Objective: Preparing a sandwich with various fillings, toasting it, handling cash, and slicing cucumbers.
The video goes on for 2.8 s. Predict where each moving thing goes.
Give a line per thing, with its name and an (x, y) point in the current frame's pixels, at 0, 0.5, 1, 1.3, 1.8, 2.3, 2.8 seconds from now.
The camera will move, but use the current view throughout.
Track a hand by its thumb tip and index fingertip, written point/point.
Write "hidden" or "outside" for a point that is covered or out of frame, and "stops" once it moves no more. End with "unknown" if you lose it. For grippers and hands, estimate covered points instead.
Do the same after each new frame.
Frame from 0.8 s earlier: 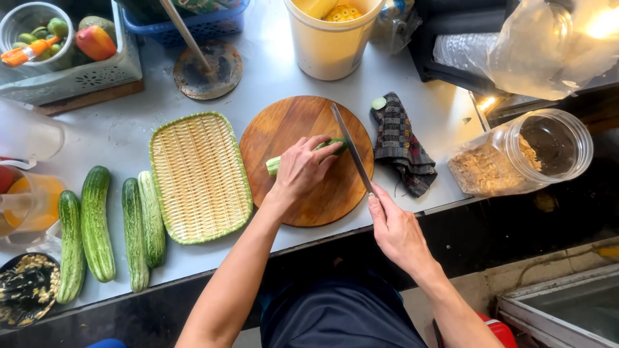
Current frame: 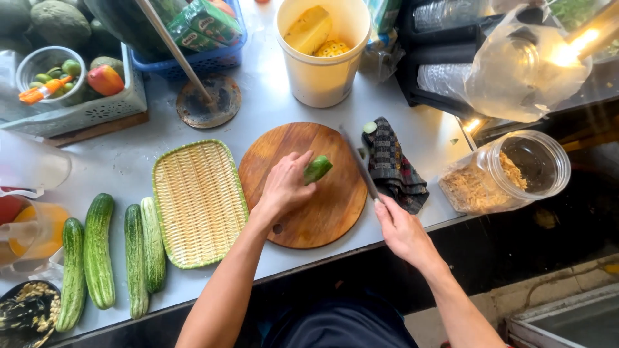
long kitchen knife: (361, 166) (305, 169) (307, 148) (295, 153) (299, 166) (300, 178) (361, 206)
partly peeled cucumber: (308, 174) (267, 167) (287, 155) (284, 156) (286, 154) (286, 152) (281, 158)
small dark green cucumber tip: (362, 153) (342, 145) stops
left hand: (312, 186)/(311, 153) (290, 162)/(268, 149) (283, 152)/(280, 149) (282, 151)/(274, 148) (283, 152)/(275, 148) (292, 153)/(272, 136) (288, 138)/(279, 138)
right hand: (376, 205)/(372, 195) (326, 211)/(325, 196) (331, 205)/(330, 184) (326, 208)/(319, 190) (323, 211)/(317, 194) (313, 201)/(310, 194) (394, 232)/(387, 223)

